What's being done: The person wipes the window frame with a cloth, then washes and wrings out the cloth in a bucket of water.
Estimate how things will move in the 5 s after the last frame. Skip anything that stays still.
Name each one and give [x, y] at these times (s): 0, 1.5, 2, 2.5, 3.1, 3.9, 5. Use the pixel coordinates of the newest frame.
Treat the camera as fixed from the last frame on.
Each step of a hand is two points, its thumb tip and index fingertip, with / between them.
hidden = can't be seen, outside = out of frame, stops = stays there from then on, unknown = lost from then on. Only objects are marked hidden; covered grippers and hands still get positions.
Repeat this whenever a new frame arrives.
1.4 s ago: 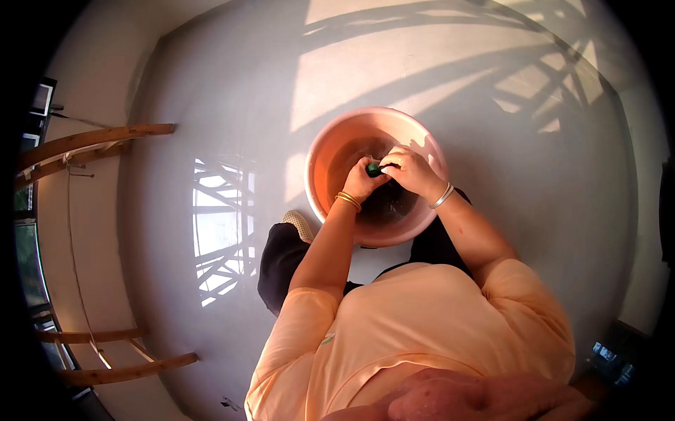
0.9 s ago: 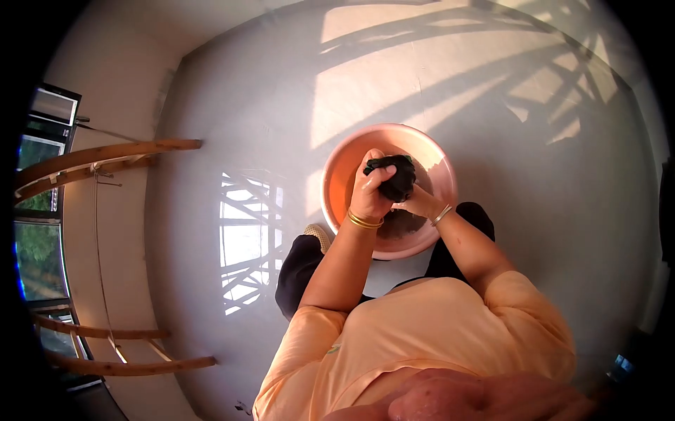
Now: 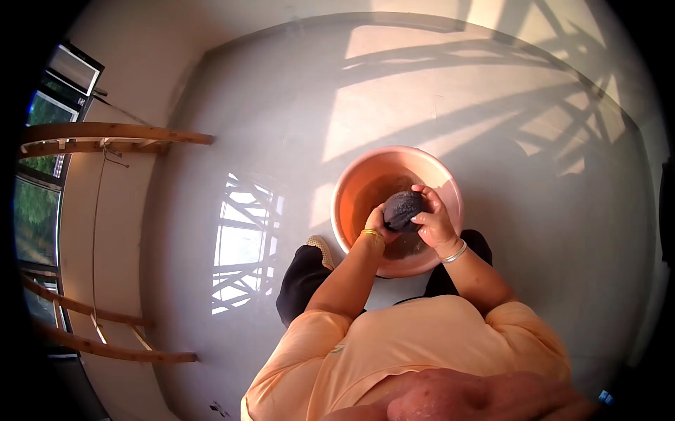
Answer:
dark grey cloth: [403, 210] [402, 224] [408, 205] [406, 213] [397, 209] hidden hidden
left hand: [390, 202]/[401, 197] [409, 245]/[386, 228] [396, 196]/[404, 195] [396, 201]/[412, 206] [366, 194]/[385, 190] [416, 234]/[417, 225] [415, 245]/[419, 237]
right hand: [414, 217]/[413, 190] [396, 211]/[396, 204] [421, 183]/[407, 185] [419, 192]/[402, 187] [408, 196]/[409, 192] [396, 189]/[392, 199] [375, 221]/[384, 224]

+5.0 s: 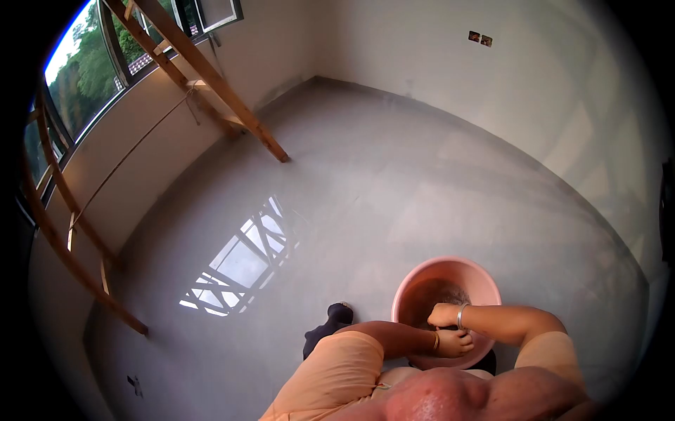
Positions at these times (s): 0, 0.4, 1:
dark grey cloth: hidden [472, 272] [575, 321]
left hand: [457, 352]/[463, 346] [488, 300]/[504, 284] [610, 324]/[590, 235]
right hand: [434, 320]/[439, 326] [464, 266]/[455, 278] [587, 257]/[532, 273]

